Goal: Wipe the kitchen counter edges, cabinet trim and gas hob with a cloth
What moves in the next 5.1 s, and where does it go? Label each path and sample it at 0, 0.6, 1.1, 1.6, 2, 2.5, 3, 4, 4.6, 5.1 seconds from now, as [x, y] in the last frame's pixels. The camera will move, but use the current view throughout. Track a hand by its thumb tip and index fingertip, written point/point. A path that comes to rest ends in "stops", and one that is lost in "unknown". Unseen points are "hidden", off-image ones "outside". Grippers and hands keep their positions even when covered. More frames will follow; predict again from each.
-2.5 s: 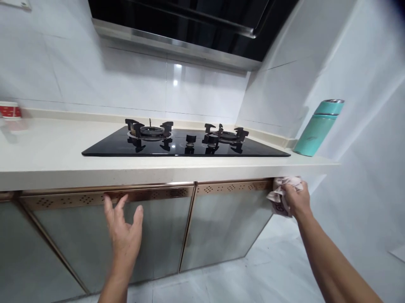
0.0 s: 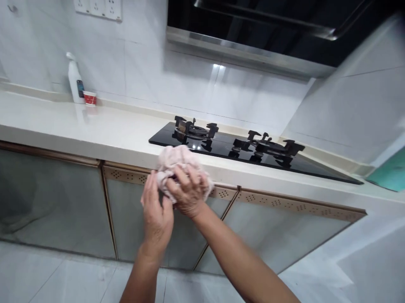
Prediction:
pale pink cloth with purple patch: [180, 169] [207, 218] [210, 229] [175, 186] [222, 202] [201, 211] [182, 218] [171, 235] [152, 206] [206, 215]
left hand: [165, 196]/[158, 175] [184, 203]/[184, 190] [220, 224]/[206, 204] [187, 191]/[168, 180] [229, 219]/[239, 211] unknown
right hand: [170, 189]/[166, 185] [197, 224]/[195, 219] [213, 229]/[205, 213] [239, 206]/[260, 199] [239, 206]/[253, 200] [237, 208]/[256, 201] [240, 209]/[258, 201] [240, 209]/[259, 201] [239, 207]/[256, 199] [239, 207]/[253, 199]

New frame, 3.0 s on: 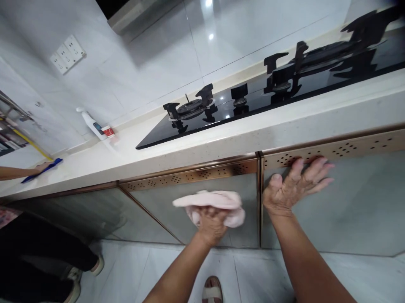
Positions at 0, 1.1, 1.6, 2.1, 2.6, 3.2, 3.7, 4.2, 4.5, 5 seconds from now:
pale pink cloth with purple patch: [212, 205] [209, 222] [169, 206] [239, 195] [206, 211] [202, 223] [213, 199] [294, 184] [361, 172] [280, 175]
left hand: [228, 218]/[228, 207] [191, 212]/[203, 208] [170, 197]/[173, 194] [249, 209]/[259, 198] [211, 222]/[222, 214] [205, 225]/[207, 213] [221, 202]/[216, 186] [228, 186]/[229, 171] [225, 176]/[219, 160] [225, 176]/[217, 161]
right hand: [278, 178]/[302, 159] [277, 178]/[303, 159] [275, 176]/[298, 157] [277, 176]/[297, 157] [276, 176]/[300, 157] [274, 176]/[298, 157] [238, 193]/[229, 180] unknown

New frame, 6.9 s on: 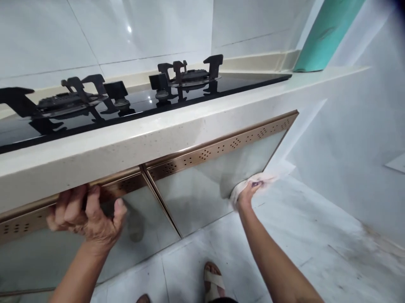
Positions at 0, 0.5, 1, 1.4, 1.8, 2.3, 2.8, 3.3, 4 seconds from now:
pale pink cloth with purple patch: [251, 186] [167, 226] [235, 165] [168, 202] [163, 218] [150, 195] outside [179, 195] hidden
left hand: [123, 202]/[99, 189] [123, 200]/[100, 187] [123, 202]/[112, 187] [129, 211]/[125, 195] [123, 264]/[128, 245] [52, 252]/[33, 234] outside [26, 266]/[27, 243] unknown
right hand: [248, 184]/[255, 180] [182, 198]/[178, 204] [222, 159]/[236, 148] [155, 215]/[152, 203] [163, 224]/[157, 218] [127, 210]/[124, 194] [24, 267]/[12, 260] [187, 207]/[176, 201] unknown

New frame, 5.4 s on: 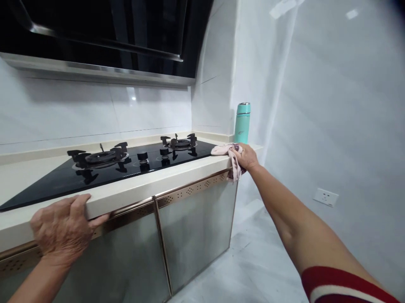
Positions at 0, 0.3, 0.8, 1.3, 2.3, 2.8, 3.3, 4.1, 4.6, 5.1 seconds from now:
pale pink cloth with purple patch: [230, 157] [198, 164] [152, 181] [217, 162] [128, 203] [127, 200] outside outside outside [156, 188]
left hand: [107, 209]/[89, 196] [110, 208]/[91, 197] [101, 209]/[87, 197] [104, 211]/[93, 198] [136, 213]/[130, 177] [142, 205]/[136, 184] outside outside outside [170, 205]/[159, 178]
right hand: [231, 148]/[232, 150] [198, 159]/[202, 159] [151, 187]/[156, 175] [212, 152]/[217, 155] [114, 154]/[109, 167] [169, 169]/[169, 169] unknown

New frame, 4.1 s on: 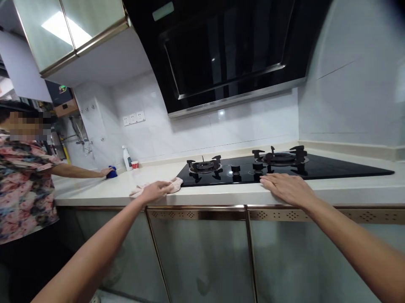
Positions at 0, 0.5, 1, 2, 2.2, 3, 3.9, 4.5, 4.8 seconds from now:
pale pink cloth with purple patch: [158, 188] [165, 192] [251, 194] [136, 201] [154, 202] [235, 200] [185, 199] [259, 199] [201, 197]
left hand: [170, 186]/[167, 182] [171, 187]/[169, 184] [266, 214]/[255, 187] [140, 207]/[139, 193] [161, 209]/[157, 196] [241, 213]/[233, 191] [194, 204]/[187, 191] [271, 209]/[260, 187] [207, 201]/[199, 189]
right hand: [263, 181]/[259, 179] [262, 182]/[260, 179] [266, 177]/[262, 179] [270, 175]/[275, 178] [268, 177]/[274, 179] unknown

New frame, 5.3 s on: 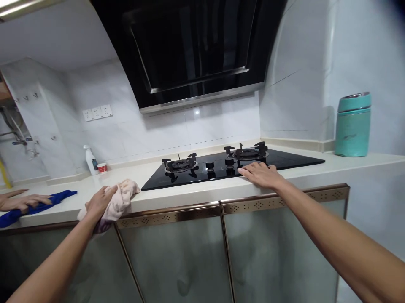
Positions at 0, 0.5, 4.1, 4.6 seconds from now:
pale pink cloth with purple patch: [114, 203] [173, 181] [246, 173] [279, 164]
left hand: [114, 183]/[110, 187] [195, 168]/[190, 172] [195, 177]/[191, 175] [193, 180]/[188, 175]
right hand: [238, 169]/[241, 172] [238, 170]/[242, 171] [231, 166]/[235, 164] [272, 153]/[277, 159]

